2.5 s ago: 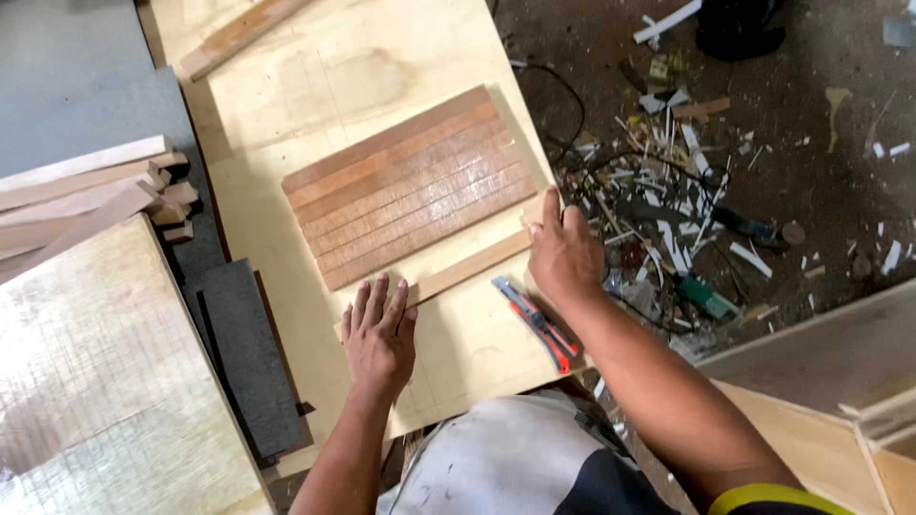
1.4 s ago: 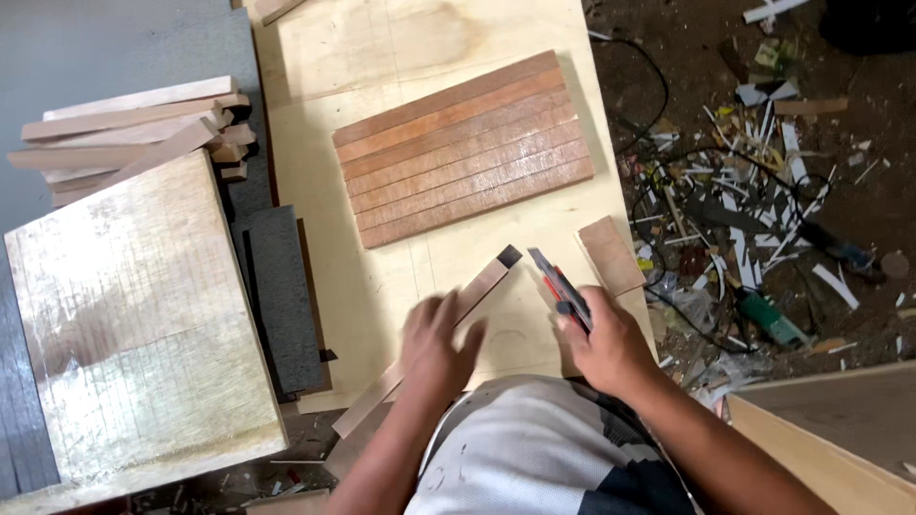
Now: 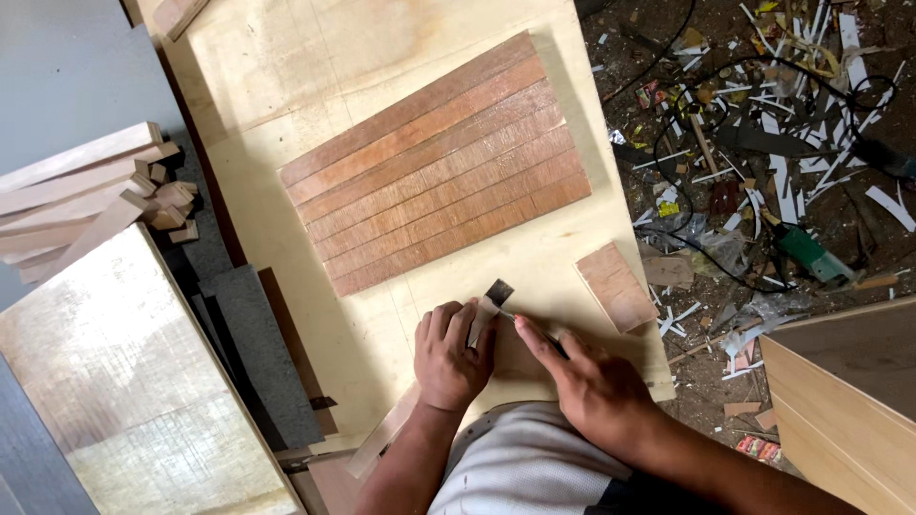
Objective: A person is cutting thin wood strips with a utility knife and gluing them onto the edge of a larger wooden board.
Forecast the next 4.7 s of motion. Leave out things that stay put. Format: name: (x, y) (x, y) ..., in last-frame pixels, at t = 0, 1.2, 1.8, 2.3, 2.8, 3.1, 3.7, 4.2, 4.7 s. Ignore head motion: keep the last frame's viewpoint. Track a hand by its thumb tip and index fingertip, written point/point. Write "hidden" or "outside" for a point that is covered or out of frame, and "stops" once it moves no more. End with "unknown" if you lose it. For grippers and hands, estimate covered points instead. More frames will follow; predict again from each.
red and black utility knife: (541, 335) (535, 338) (559, 347) (548, 384) stops
wooden slat with laminate facing: (422, 386) (412, 397) (411, 429) outside outside outside (85, 172) (84, 224) (84, 224)
left hand: (490, 320)/(477, 304) (489, 323)/(474, 306) (480, 370)/(470, 340) (465, 491)/(451, 444) outside/(368, 469) outside outside outside outside
right hand: (558, 367)/(518, 321) (549, 358)/(508, 316) (570, 384)/(564, 337) outside/(497, 505) (509, 471)/(482, 406) (368, 431)/(350, 390) (117, 135)/(110, 150) outside outside

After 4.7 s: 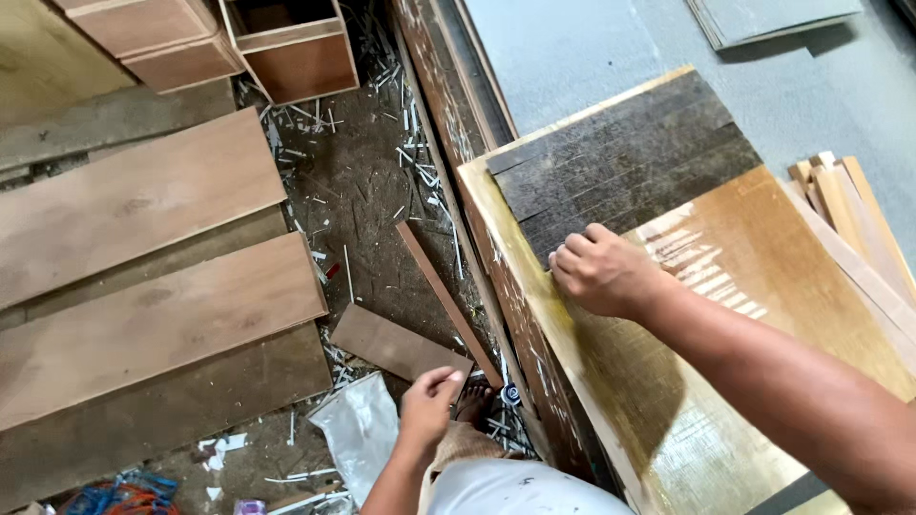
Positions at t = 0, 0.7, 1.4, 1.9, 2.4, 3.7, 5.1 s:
thin laminate strip, dark on one side: (658, 209) (702, 332) hidden hidden outside outside outside
left hand: (463, 375)/(451, 367) (545, 324)/(533, 301) outside outside outside outside outside
right hand: (565, 274)/(571, 272) (689, 183)/(684, 187) outside outside outside outside outside

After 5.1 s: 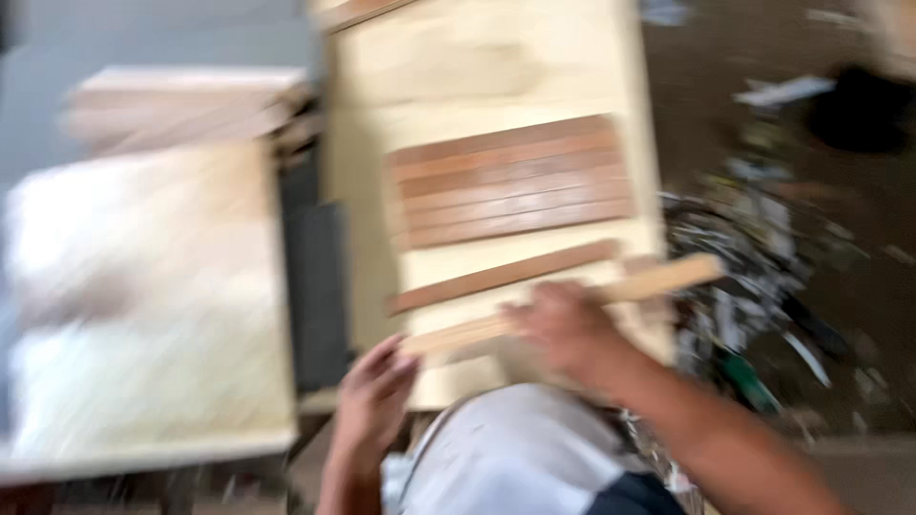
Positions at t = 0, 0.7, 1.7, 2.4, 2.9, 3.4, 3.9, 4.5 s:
thin laminate strip, dark on one side: (561, 306) (533, 286) (505, 273) (506, 267) stops
left hand: (408, 362)/(402, 340) (395, 353)/(398, 357) (387, 324)/(383, 310) (396, 320)/(391, 302) (395, 322)/(392, 310) (392, 317)/(390, 298) (411, 319)/(397, 294) (461, 285)/(459, 276)
right hand: (523, 335)/(509, 314) (504, 308)/(490, 288) (488, 294)/(474, 276) (484, 289)/(472, 274) (488, 291)/(477, 275) (489, 292)/(481, 279) (492, 292)/(484, 278) (524, 276)/(502, 253)

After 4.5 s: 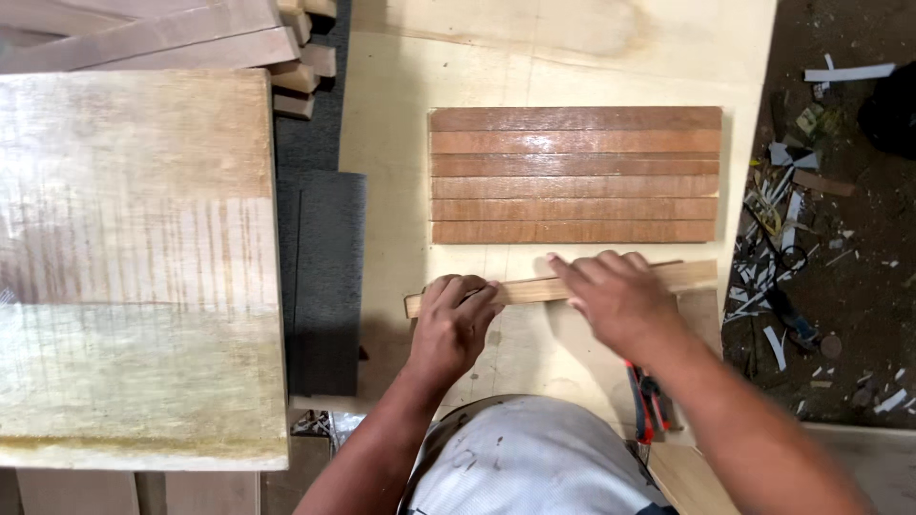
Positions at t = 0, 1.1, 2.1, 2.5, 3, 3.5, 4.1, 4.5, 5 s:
small rectangular wood block: (698, 318) (698, 318) (698, 318) (698, 318) hidden hidden (724, 323) (657, 300) (539, 348)
reddish-brown wooden slat: (544, 290) (558, 290) (555, 292) (554, 291) (551, 290) (561, 289) (534, 349) (518, 349) (538, 365)
thin laminate strip, dark on one side: (558, 288) (569, 288) (569, 288) (567, 288) (566, 288) (576, 286) (548, 343) (532, 346) (549, 368)
left hand: (501, 305)/(499, 292) (509, 315)/(508, 275) (571, 297)/(568, 285) (571, 297)/(568, 285) (572, 297)/(569, 285) (577, 298)/(572, 284) (544, 353)/(542, 322) (526, 360)/(533, 330) (449, 417)/(443, 382)
right hand: (574, 300)/(550, 267) (624, 294)/(613, 280) (655, 291)/(641, 288) (657, 290)/(638, 289) (663, 287)/(643, 283) (688, 298)/(680, 287) (709, 343)/(757, 304) (646, 321)/(675, 280) (530, 361)/(553, 325)

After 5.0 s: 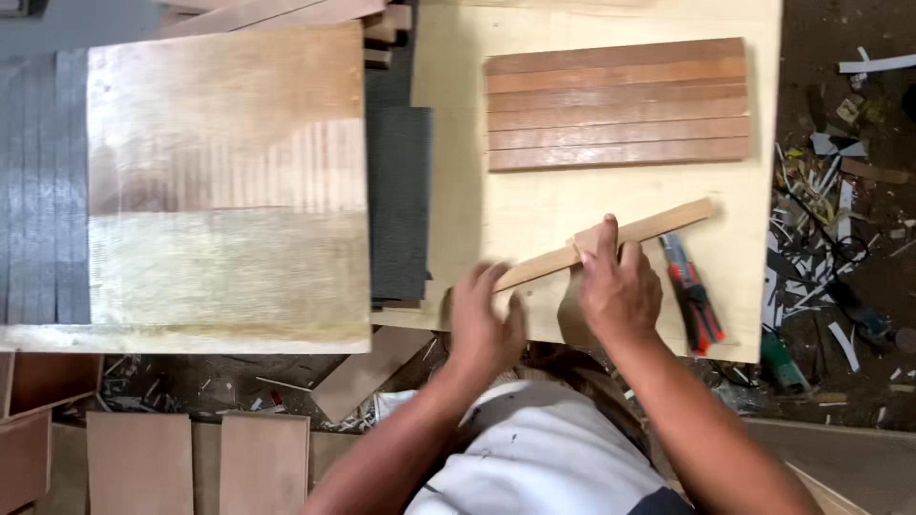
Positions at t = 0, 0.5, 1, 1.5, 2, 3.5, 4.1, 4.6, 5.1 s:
red and black utility knife: (691, 292) (691, 292) (691, 292) (691, 292) (691, 292) (686, 235) (684, 254) (716, 283) (722, 296)
small rectangular wood block: (593, 242) (488, 284) (523, 275) (600, 236) (744, 229) (746, 242) stops
reddish-brown wooden slat: (594, 248) (569, 261) (572, 260) (572, 255) (560, 252) (542, 275) (539, 282) (531, 313) (533, 350)
thin laminate strip, dark on one side: (604, 245) (570, 260) (571, 264) (584, 254) (585, 254) hidden hidden hidden hidden
left hand: (514, 300)/(508, 266) (448, 339)/(450, 305) (438, 343)/(434, 309) (503, 339)/(479, 293) (563, 288)/(548, 256) (640, 222)/(624, 206) (628, 229)/(616, 210) (649, 268)/(641, 237) (660, 313)/(647, 291)
right hand: (585, 257)/(605, 220) (487, 295)/(497, 258) (512, 298)/(529, 257) (596, 261)/(619, 215) (727, 249)/(775, 215) (681, 273)/(662, 218) (689, 307)/(667, 249) (693, 250)/(689, 225) (758, 273)/(751, 259)

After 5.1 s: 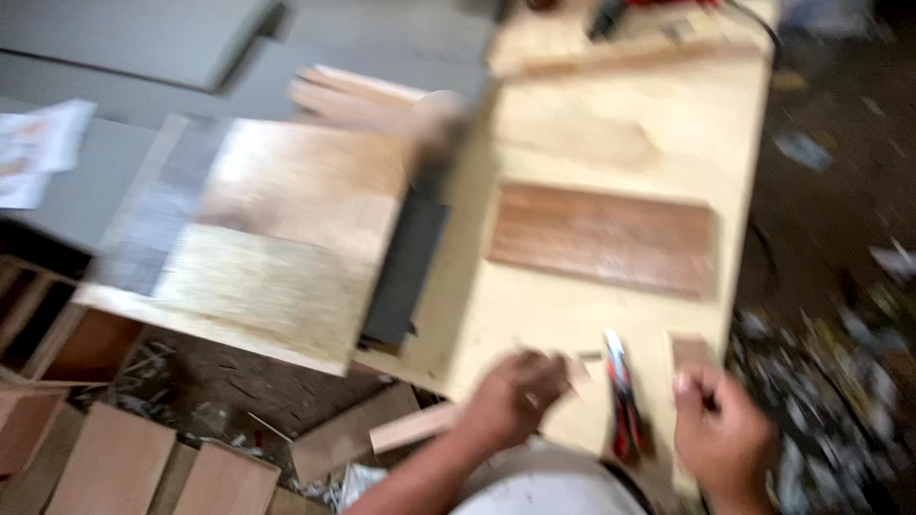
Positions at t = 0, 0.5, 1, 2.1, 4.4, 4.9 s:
reddish-brown wooden slat: (472, 411) (481, 421) (443, 423) (354, 120) stops
thin laminate strip, dark on one side: hidden (191, 204) (191, 204) (191, 204) (336, 136) (339, 161)
large glue-coated plywood board: (255, 236) (255, 236) (255, 236) (255, 236) (252, 281) (187, 272)
left hand: (571, 393)/(567, 373) (545, 421)/(555, 388) (548, 431)/(543, 405) (191, 396)/(192, 386) (134, 385)/(174, 354) unknown
right hand: (676, 388)/(676, 376) (582, 400)/(567, 402) (640, 418)/(629, 400) (209, 247)/(208, 258) (376, 150)/(388, 140) (372, 162)/(383, 166)

